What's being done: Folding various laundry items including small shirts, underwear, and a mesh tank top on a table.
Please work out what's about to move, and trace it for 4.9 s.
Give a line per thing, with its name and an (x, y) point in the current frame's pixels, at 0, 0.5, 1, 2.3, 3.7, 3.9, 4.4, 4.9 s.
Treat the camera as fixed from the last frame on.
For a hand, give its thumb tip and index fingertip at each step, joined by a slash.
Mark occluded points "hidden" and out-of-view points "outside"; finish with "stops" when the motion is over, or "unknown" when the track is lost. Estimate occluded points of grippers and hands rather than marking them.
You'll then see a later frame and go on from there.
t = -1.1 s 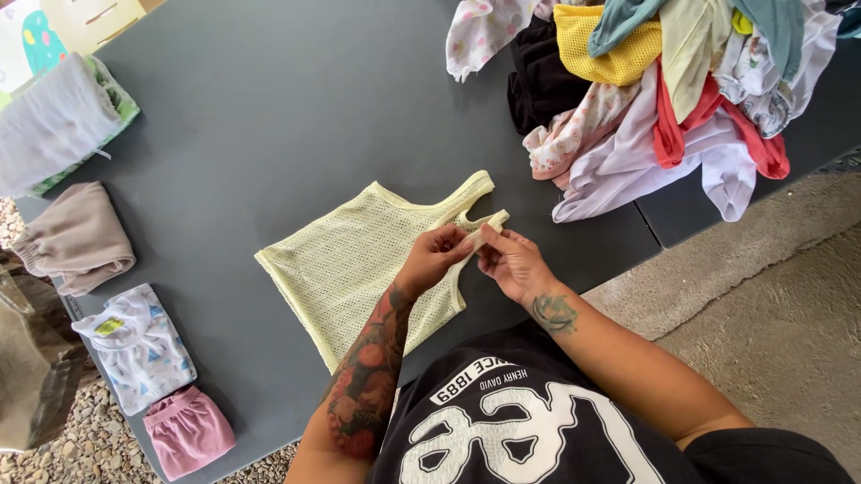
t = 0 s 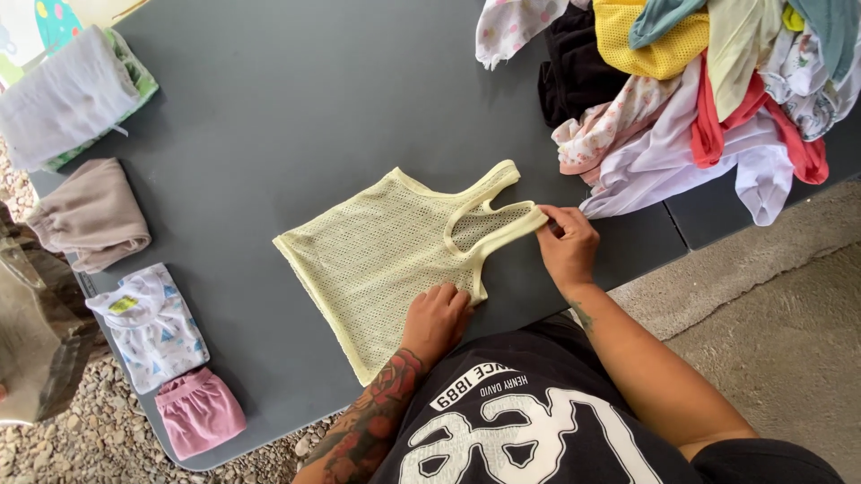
pale yellow mesh tank top: (397, 262) (392, 271) (410, 277) (320, 194) (410, 243) (399, 245) (379, 268) (408, 258)
left hand: (471, 318)/(463, 303) (444, 323)/(441, 313) (308, 260)/(291, 264) (231, 256)/(221, 244) (305, 251)/(302, 249) (302, 252)/(299, 248) (309, 304)/(308, 308) (335, 297)/(320, 302)
right hand: (537, 219)/(541, 206) (550, 229)/(539, 213) (511, 180)/(528, 172) (440, 145)/(431, 133) (519, 141)/(526, 138) (467, 152)/(474, 125) (409, 225)/(412, 226) (440, 224)/(441, 180)

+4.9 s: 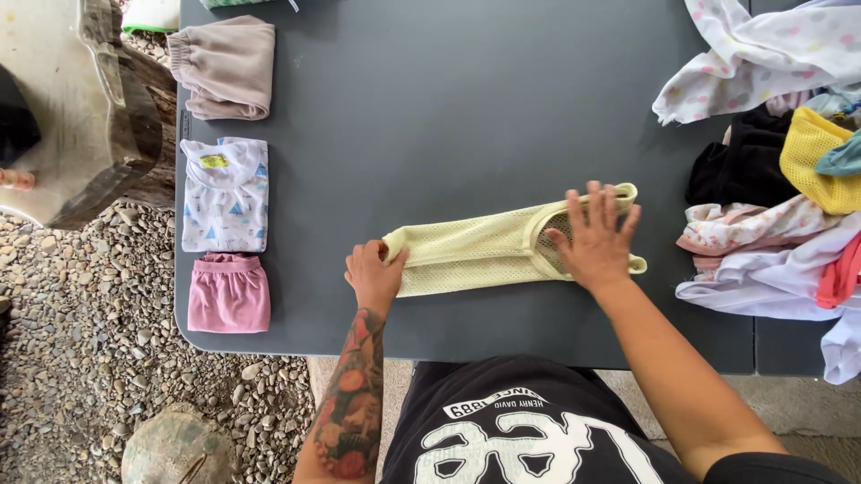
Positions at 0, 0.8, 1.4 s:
pale yellow mesh tank top: (495, 249) (548, 245) (530, 253)
left hand: (404, 250)/(385, 247) (524, 242)/(515, 215) (498, 257)/(467, 235)
right hand: (547, 233)/(567, 195) (575, 235)/(556, 229) (556, 265)/(567, 225)

